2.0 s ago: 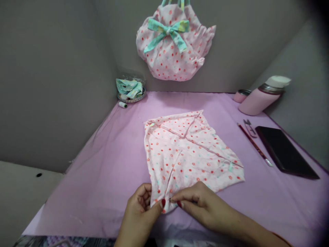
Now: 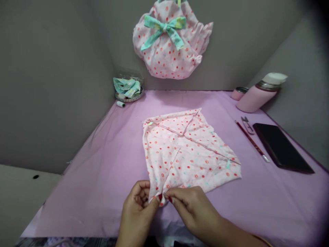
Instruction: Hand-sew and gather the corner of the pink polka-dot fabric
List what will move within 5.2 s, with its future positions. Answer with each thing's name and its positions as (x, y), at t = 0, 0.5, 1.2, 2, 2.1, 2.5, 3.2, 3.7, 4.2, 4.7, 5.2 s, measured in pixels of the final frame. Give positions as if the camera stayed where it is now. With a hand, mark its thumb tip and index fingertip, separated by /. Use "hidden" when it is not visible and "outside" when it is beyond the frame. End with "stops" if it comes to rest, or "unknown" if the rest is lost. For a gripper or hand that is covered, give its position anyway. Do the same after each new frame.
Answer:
right hand: (172, 198)/(167, 208) (173, 196)/(165, 202) (174, 199)/(163, 205) (177, 201)/(165, 204) (176, 201)/(165, 205) (175, 200)/(166, 204) (174, 200)/(166, 204) (174, 200)/(164, 205) (174, 199)/(165, 203) (175, 198)/(171, 205) (175, 198)/(174, 206)

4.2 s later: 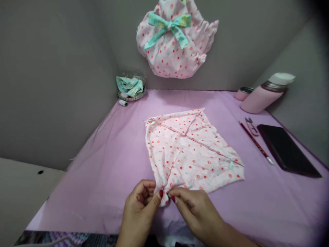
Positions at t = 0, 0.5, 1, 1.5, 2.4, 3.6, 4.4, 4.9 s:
right hand: (175, 199)/(166, 202) (176, 197)/(172, 204) (176, 197)/(174, 205) (177, 200)/(169, 205) (176, 198)/(169, 201) (176, 196)/(175, 202) (169, 187)/(168, 191) (164, 190)/(164, 196)

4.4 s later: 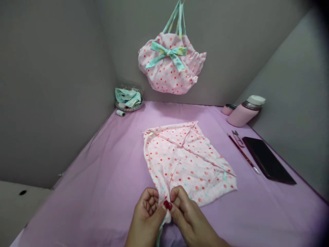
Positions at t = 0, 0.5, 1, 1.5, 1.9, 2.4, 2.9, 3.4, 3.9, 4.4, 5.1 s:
sewing needle with white thread: hidden hidden hidden hidden (186, 124) (191, 132) (168, 189) (217, 116) (238, 108) (163, 199) (170, 192)
left hand: (170, 200)/(161, 200) (168, 206)/(159, 198) (166, 214)/(158, 201) (164, 209)/(158, 201) (162, 207)/(157, 192) (163, 208)/(157, 195) (168, 209)/(161, 198) (166, 208)/(160, 197) (166, 207)/(159, 198) (164, 206)/(161, 191) (168, 206)/(162, 190)
right hand: (171, 202)/(170, 206) (166, 205)/(167, 212) (158, 207)/(157, 208) (157, 210)/(154, 213) (184, 124)/(187, 129) (194, 132)/(196, 134) (171, 189)/(171, 198) (218, 118)/(218, 120) (232, 107)/(241, 111) (164, 200)/(164, 206) (176, 196)/(174, 204)

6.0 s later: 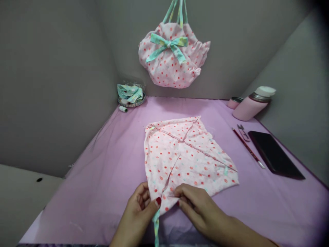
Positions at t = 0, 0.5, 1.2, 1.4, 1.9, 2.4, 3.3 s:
sewing needle with white thread: (173, 193) (172, 197) (163, 189) (160, 191) (159, 189) (160, 191) (163, 190)
right hand: (180, 204)/(174, 203) (172, 204)/(173, 210) (162, 190)/(162, 192) (177, 193)/(174, 194) (205, 212)/(208, 220) (168, 192)/(167, 197) (168, 204)/(169, 212)

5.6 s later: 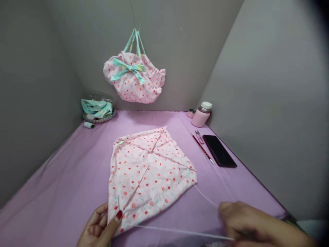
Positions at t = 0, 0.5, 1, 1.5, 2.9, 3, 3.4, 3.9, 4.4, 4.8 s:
sewing needle with white thread: hidden (117, 203) (119, 207) (121, 208) (125, 196) (128, 187) (152, 150) (143, 174) (130, 204) (143, 170)

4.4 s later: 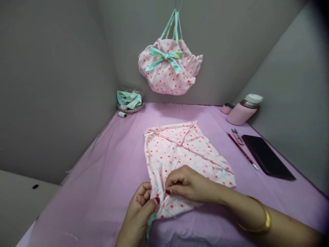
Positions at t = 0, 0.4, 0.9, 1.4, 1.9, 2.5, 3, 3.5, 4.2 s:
sewing needle with white thread: (166, 190) (175, 161) (168, 197) (167, 194) (165, 191) (180, 158) (210, 134) (227, 122) (170, 197)
left hand: (162, 200)/(158, 190) (161, 201)/(157, 190) (161, 199)/(158, 188) (161, 198)/(156, 188) (163, 200)/(158, 191) (164, 201)/(158, 194) (162, 204)/(156, 195) (163, 202)/(159, 189) (164, 203)/(167, 191)
right hand: (169, 191)/(167, 198) (178, 163)/(176, 169) (170, 194)/(171, 194) (181, 246)/outside (168, 190)/(165, 197) (185, 161)/(183, 165) (213, 136)/(210, 137) (229, 128)/(223, 126) (179, 205)/(184, 213)

